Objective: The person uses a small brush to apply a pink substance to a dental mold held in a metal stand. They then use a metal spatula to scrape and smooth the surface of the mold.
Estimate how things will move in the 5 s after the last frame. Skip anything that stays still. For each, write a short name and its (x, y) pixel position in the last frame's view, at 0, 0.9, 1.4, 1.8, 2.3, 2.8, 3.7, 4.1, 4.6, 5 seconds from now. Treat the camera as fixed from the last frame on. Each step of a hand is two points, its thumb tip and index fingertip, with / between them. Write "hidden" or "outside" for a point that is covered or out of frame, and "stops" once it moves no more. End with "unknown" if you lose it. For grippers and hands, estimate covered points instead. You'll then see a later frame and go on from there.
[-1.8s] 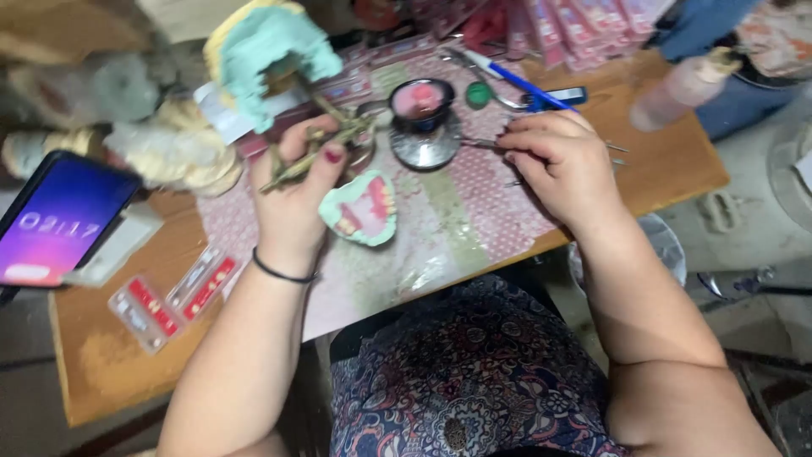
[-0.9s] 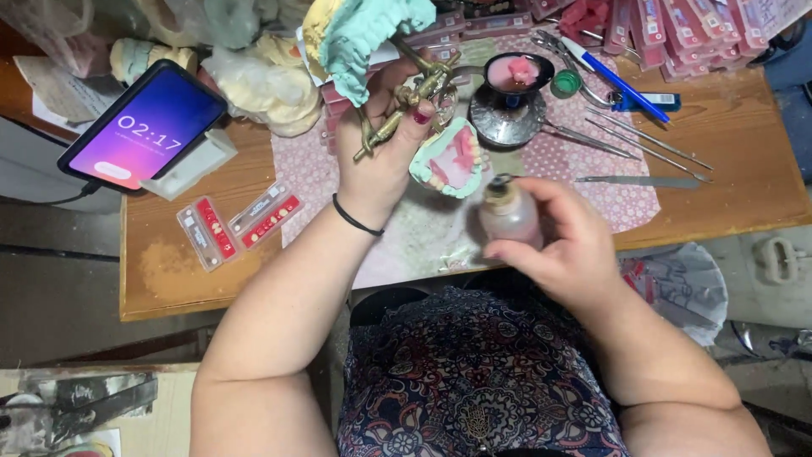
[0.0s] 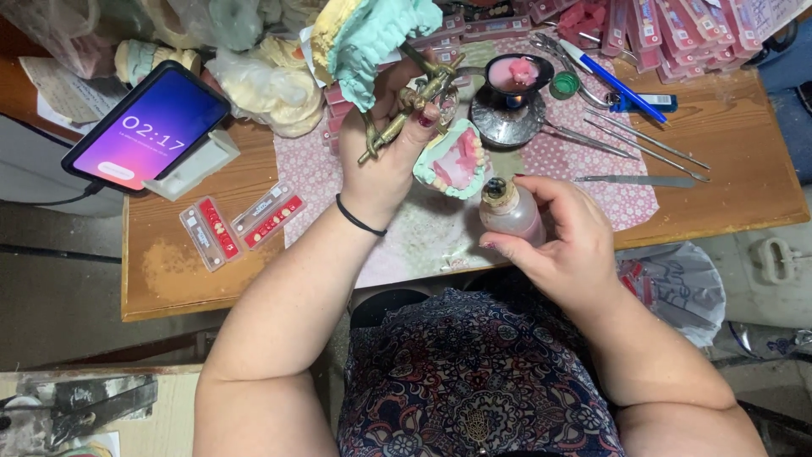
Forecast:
brass articulator with green dental casts: (406, 109) (406, 108) (424, 100) (416, 111) (415, 115) (409, 114) stops
plastic squeeze bottle torch: (511, 213) (513, 214) (796, 115) (764, 129) stops
left hand: (432, 111)/(422, 63) (435, 104)/(428, 70) (445, 97)/(434, 61) (447, 109)/(441, 75) (444, 112)/(441, 79) (439, 106)/(433, 74) (437, 105)/(431, 76) (435, 105)/(431, 75) (441, 105)/(439, 80) (444, 106)/(439, 87)
right hand: (486, 243)/(520, 185) (490, 245)/(520, 188) (762, 124)/outside (793, 148)/outside (473, 219)/(496, 192) (474, 210)/(494, 195) (474, 209)/(490, 201) (473, 213)/(494, 200) (599, 125)/(638, 114) (607, 153)/(608, 148)

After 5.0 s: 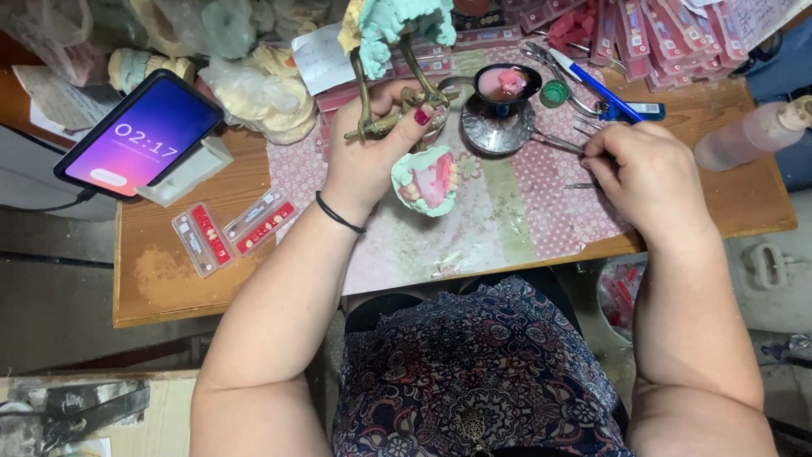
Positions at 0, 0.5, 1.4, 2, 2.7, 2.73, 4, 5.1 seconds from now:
brass articulator with green dental casts: (396, 116) (391, 119) (397, 117) (403, 114) (406, 123) (405, 123) (411, 125) (412, 126)
metal wax spatula: (574, 147) (605, 137) (580, 165) (576, 135) (576, 141) (576, 142) (574, 142) (544, 192)
round metal alcohol burner: (497, 126) (497, 126) (491, 148) stops
left hand: (429, 114)/(426, 95) (421, 112)/(421, 103) (422, 109)/(426, 97) (431, 106)/(431, 100) (433, 114)/(433, 103) (433, 114)/(433, 103) (448, 123)/(447, 106) (445, 120)/(446, 108)
right hand: (593, 159)/(594, 155) (585, 136)/(572, 133) (588, 144)/(549, 165) (592, 127)/(562, 124) (590, 128)/(560, 131) (589, 129)/(560, 132) (582, 133)/(561, 132) (551, 194)/(523, 189)

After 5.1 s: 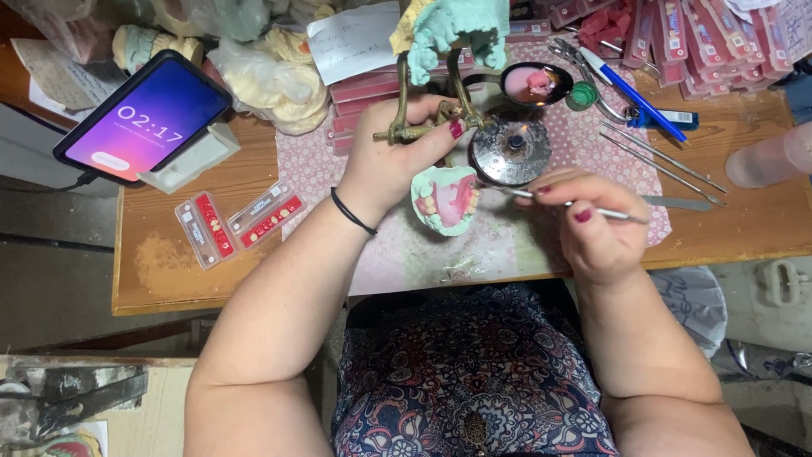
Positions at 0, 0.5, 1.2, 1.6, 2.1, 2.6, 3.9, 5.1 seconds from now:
metal wax spatula: (566, 203) (546, 207) (544, 213) (543, 214) (541, 212) (543, 220) (619, 125) (545, 195)
left hand: (467, 121)/(468, 108) (466, 124)/(465, 117) (457, 119)/(458, 118) (459, 122)/(459, 118) (459, 123)/(458, 119) (451, 124)/(461, 123) (456, 127)/(464, 130) (461, 126)/(459, 122)
right hand: (575, 207)/(544, 199) (557, 213)/(529, 205) (550, 218)/(524, 211) (547, 217)/(524, 211) (545, 216)/(522, 210) (547, 223)/(524, 218) (627, 116)/(610, 114) (550, 205)/(531, 197)

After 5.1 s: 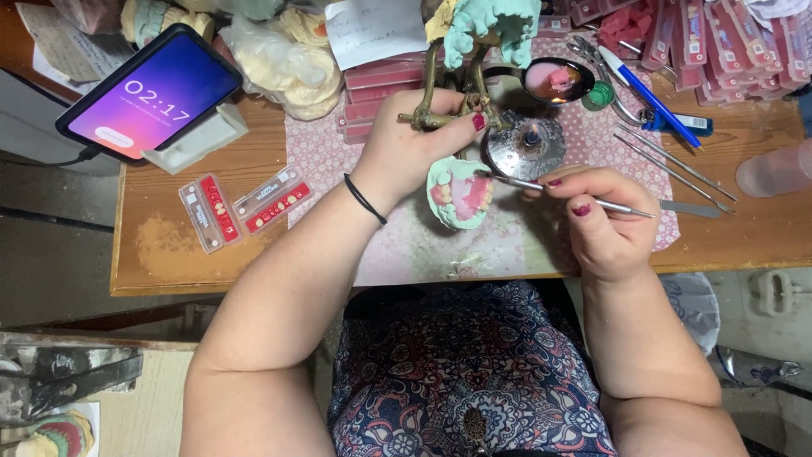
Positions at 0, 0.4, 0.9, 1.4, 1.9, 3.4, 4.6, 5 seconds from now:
brass articulator with green dental casts: (453, 118) (453, 117) (451, 119) (451, 121) (456, 126) (462, 132) (458, 128) (457, 126)
metal wax spatula: (565, 194) (568, 203) (582, 196) (615, 161) (623, 148) (560, 188) (541, 185) (531, 188)
left hand: (484, 120)/(482, 115) (483, 121)/(481, 117) (485, 117)/(486, 115) (482, 116)/(489, 123) (483, 131)/(485, 119) (497, 129)/(498, 118) (482, 111)/(489, 105) (481, 112)/(490, 107)
right hand: (571, 204)/(550, 195) (565, 210)/(547, 202) (589, 205)/(562, 196) (630, 157)/(610, 153) (636, 137)/(614, 138) (587, 179)/(556, 182) (573, 174)/(549, 176) (560, 175)/(539, 177)

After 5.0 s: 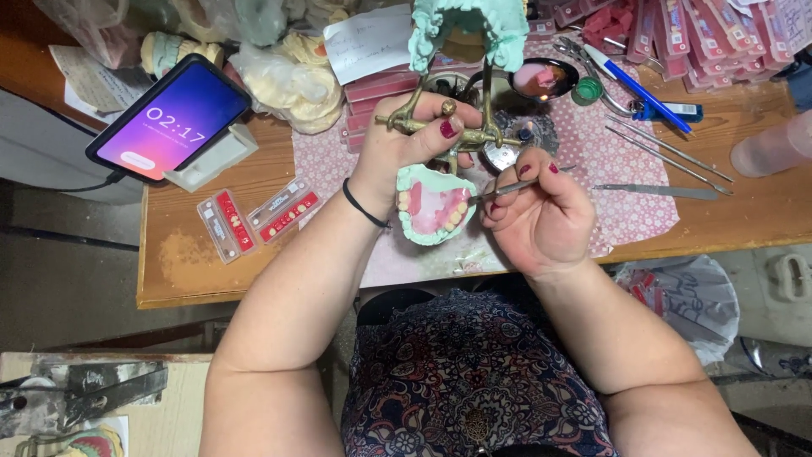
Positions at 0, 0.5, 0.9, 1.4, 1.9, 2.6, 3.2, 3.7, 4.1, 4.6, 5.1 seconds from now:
metal wax spatula: (521, 184) (522, 186) (546, 174) (569, 178) (639, 114) (618, 118) (555, 174) (618, 111) (617, 110) (561, 176) (565, 190)
left hand: (464, 115)/(474, 111) (464, 116)/(474, 112) (470, 121)/(480, 119) (474, 122)/(477, 118) (468, 119)/(470, 104) (468, 117)/(463, 100) (467, 119)/(463, 100) (463, 116)/(456, 93) (461, 112)/(452, 88) stops
right hand: (548, 170)/(528, 174) (550, 171)/(531, 176) (565, 161)/(546, 168) (576, 169)/(558, 170) (659, 98)/(637, 102) (640, 105)/(618, 109) (566, 174)/(547, 170) (633, 100)/(617, 99) (627, 94)/(611, 98) (570, 178)/(553, 172) (562, 193)/(545, 187)

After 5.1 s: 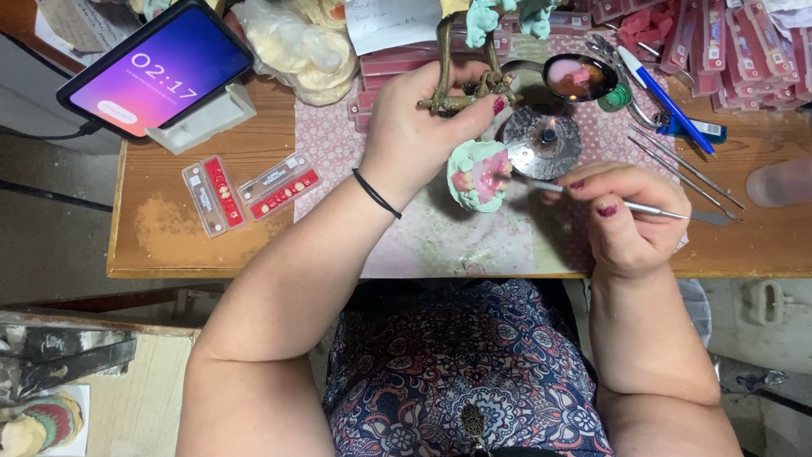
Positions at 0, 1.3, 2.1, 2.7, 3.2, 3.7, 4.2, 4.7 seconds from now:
brass articulator with green dental casts: (469, 102) (468, 97) (465, 99) (463, 94) (464, 89) stops
metal wax spatula: (598, 198) (656, 122) (581, 202) (664, 146) (662, 147) (590, 208) (589, 214) (660, 126)
left hand: (491, 104)/(484, 73) (493, 97)/(488, 61) (488, 104)/(484, 60) (486, 97)/(481, 46) (488, 91)/(485, 54) (483, 90)/(480, 49) (483, 88)/(482, 45) (488, 78)/(487, 32)
right hand: (596, 201)/(574, 192) (677, 110)/(655, 111) (591, 206)/(571, 197) (671, 136)/(650, 128) (672, 137)/(648, 131) (598, 213)/(572, 201) (601, 227)/(570, 207) (683, 114)/(655, 112)

